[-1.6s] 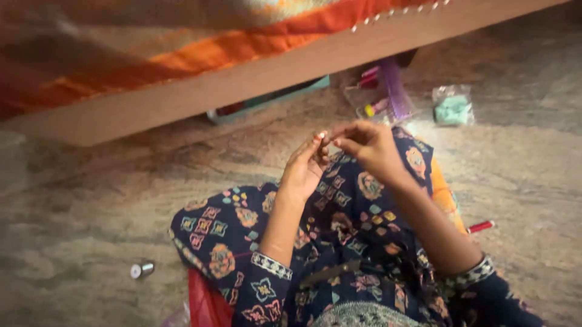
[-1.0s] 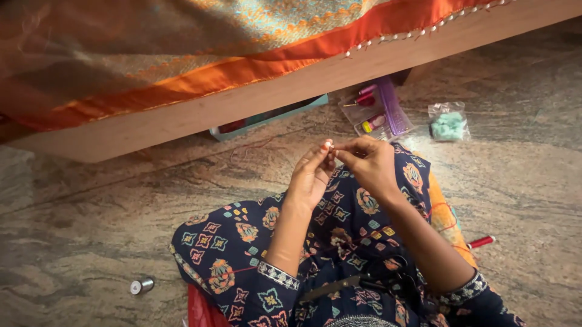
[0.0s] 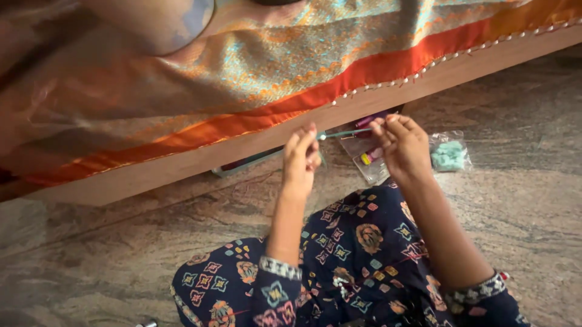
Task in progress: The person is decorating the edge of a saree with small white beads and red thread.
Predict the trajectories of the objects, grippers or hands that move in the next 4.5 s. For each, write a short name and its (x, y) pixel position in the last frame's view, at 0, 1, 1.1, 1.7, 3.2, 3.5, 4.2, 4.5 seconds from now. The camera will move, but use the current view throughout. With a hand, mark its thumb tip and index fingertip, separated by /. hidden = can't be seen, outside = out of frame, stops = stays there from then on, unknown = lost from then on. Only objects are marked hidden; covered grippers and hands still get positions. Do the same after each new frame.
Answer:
small white bead: (323, 137) (314, 134) (315, 133) (316, 135) hidden hidden (334, 111) (333, 118)
needle with teal thread: (347, 133) (322, 121) (323, 121) (320, 125) (320, 128) (322, 140) (358, 127) (363, 130)
left hand: (312, 132)/(313, 130) (312, 112)/(311, 125) (313, 112)/(311, 125) (314, 113)/(317, 120) (313, 114)/(317, 119) (315, 112)/(320, 114) (342, 152)/(348, 148) (333, 127)/(338, 122)
right hand: (389, 120)/(389, 119) (328, 123)/(327, 118) (329, 122)/(328, 118) (329, 121)/(328, 117) (328, 119)/(343, 118) (332, 116)/(341, 112) (441, 194)/(441, 196) (523, 234)/(526, 237)

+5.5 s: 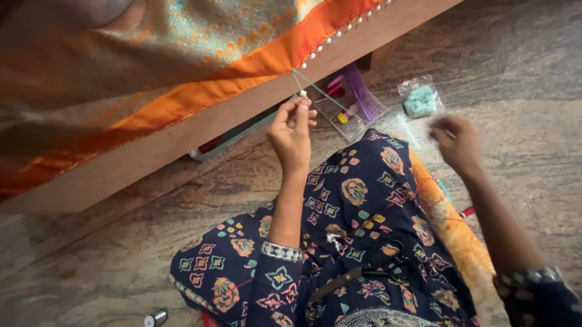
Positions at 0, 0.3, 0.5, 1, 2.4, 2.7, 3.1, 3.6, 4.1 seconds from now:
small white bead: (303, 94) (317, 125) (315, 133) (310, 134) (302, 78) stops
needle with teal thread: (324, 94) (306, 93) (305, 97) (302, 94) (311, 106) (317, 122) (308, 98) (317, 139) (325, 135)
left hand: (303, 104)/(307, 99) (316, 134)/(314, 130) (315, 140)/(312, 139) (311, 141)/(307, 140) (311, 136)/(312, 132) (307, 89)/(310, 87) (306, 98)/(308, 101) (283, 83)/(298, 94) (306, 87)/(303, 83)
right hand: (432, 132)/(433, 128) (337, 109)/(337, 105) (327, 113)/(322, 112) (319, 120)/(315, 121) (335, 133)/(325, 129) (348, 168)/(344, 167) (314, 89)/(306, 91) (322, 107)/(312, 96) (315, 79)/(315, 77)

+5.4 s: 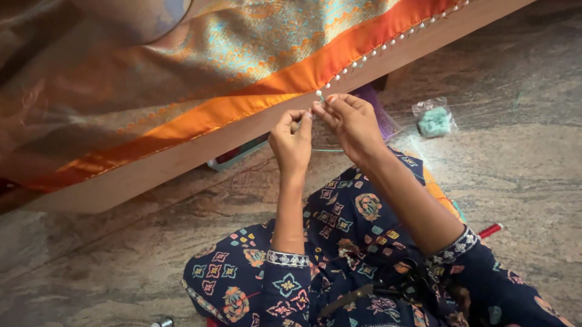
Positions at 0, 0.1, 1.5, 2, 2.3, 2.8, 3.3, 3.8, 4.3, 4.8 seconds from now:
needle with teal thread: (324, 149) (324, 149) (335, 145) (339, 151) (340, 149) (324, 164) (324, 158) (338, 142) (327, 120) (334, 132)
black-handled scissors: (370, 290) (370, 290) (370, 290) (370, 290) (370, 290) (370, 290) (370, 290) (370, 290) (370, 290) (401, 273)
left hand: (308, 112)/(305, 116) (306, 111)/(304, 115) (321, 105)/(320, 98) (319, 101)/(317, 98) (319, 101)/(318, 100) (307, 113)/(305, 118) (309, 112)/(314, 120) (311, 104)/(316, 101) (303, 97)/(305, 94) (304, 105)/(306, 106)
right hand: (333, 98)/(328, 99) (332, 97)/(328, 99) (330, 99)/(331, 100) (336, 103)/(339, 100) (329, 106)/(331, 101) (336, 97)/(334, 100) (328, 91)/(322, 93) (324, 102)/(321, 107) (395, 292)/(394, 285) (428, 277)/(425, 268)

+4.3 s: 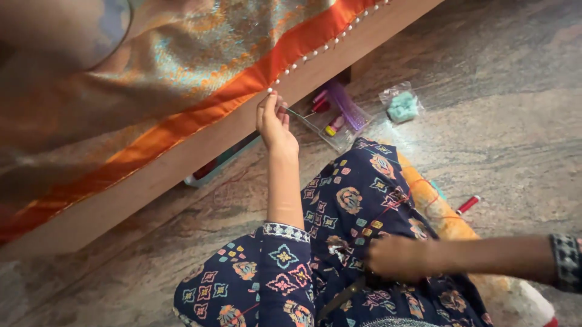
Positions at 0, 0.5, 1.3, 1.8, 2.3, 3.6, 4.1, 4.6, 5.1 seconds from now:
needle with teal thread: (298, 115) (308, 126) (305, 127) (300, 130) (286, 167) (256, 214) (258, 231) (269, 201) (280, 181)
black-handled scissors: (362, 282) (392, 253) (362, 111) (361, 108) (376, 251) (358, 249) stops
left hand: (271, 96)/(272, 93) (273, 105)/(275, 105) (281, 111)/(285, 112) (279, 113)/(282, 113) (254, 147)/(249, 143) (327, 218)/(322, 219) (331, 233)/(329, 224) (287, 190)/(282, 184) (266, 170)/(260, 164)
right hand: (393, 273)/(390, 266) (421, 252)/(417, 243) (388, 144)/(411, 129) (382, 137)/(404, 124) (415, 274)/(409, 248) (310, 172)/(312, 170) (307, 181)/(308, 176) (296, 159)/(292, 159) (281, 162)/(279, 158)

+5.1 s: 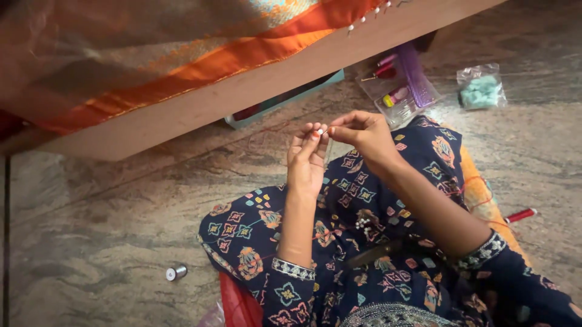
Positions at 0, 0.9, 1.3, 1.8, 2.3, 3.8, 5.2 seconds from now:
small white bead: (320, 132) (324, 128) (336, 129) (332, 128) (355, 93) hidden (328, 57)
needle with teal thread: (328, 150) (330, 141) (338, 139) (333, 133) (365, 89) (338, 106) (372, 80)
left hand: (314, 135)/(309, 127) (322, 132)/(310, 122) (334, 131)/(316, 115) (332, 129)/(317, 112) (329, 89)/(322, 78) (323, 58)/(327, 60) (332, 74)/(335, 67)
right hand: (335, 130)/(333, 125) (335, 127)/(336, 123) (338, 132)/(333, 126) (339, 132)/(334, 120) (393, 60)/(391, 59) (338, 66)/(339, 62) (450, 104)/(445, 106)

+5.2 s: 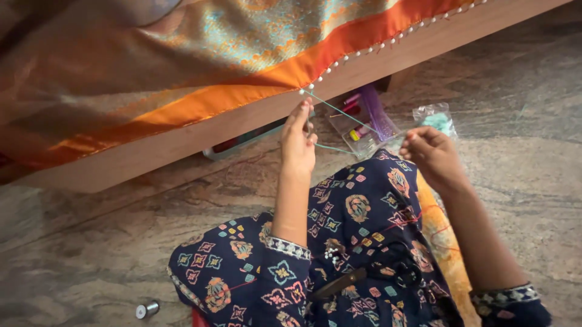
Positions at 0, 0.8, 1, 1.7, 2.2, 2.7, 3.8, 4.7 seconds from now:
small white bead: (301, 92) (306, 92) (308, 93) (305, 106) (314, 136) (308, 141) (320, 144) (326, 121)
needle with teal thread: (342, 113) (365, 106) (364, 108) (331, 112) (317, 106) (312, 108) (328, 115) (334, 129)
left hand: (304, 107)/(308, 101) (305, 100)/(309, 95) (305, 100)/(309, 95) (303, 112)/(303, 113) (312, 142)/(309, 143) (307, 146)/(304, 147) (314, 150)/(316, 148) (327, 150)/(327, 149)
right hand: (413, 135)/(409, 136) (560, 159)/(570, 161) (570, 176)/(576, 180) (438, 144)/(438, 135) (330, 119)/(326, 116) (326, 124)/(320, 123) (369, 158)/(360, 154) (390, 140)/(381, 129)

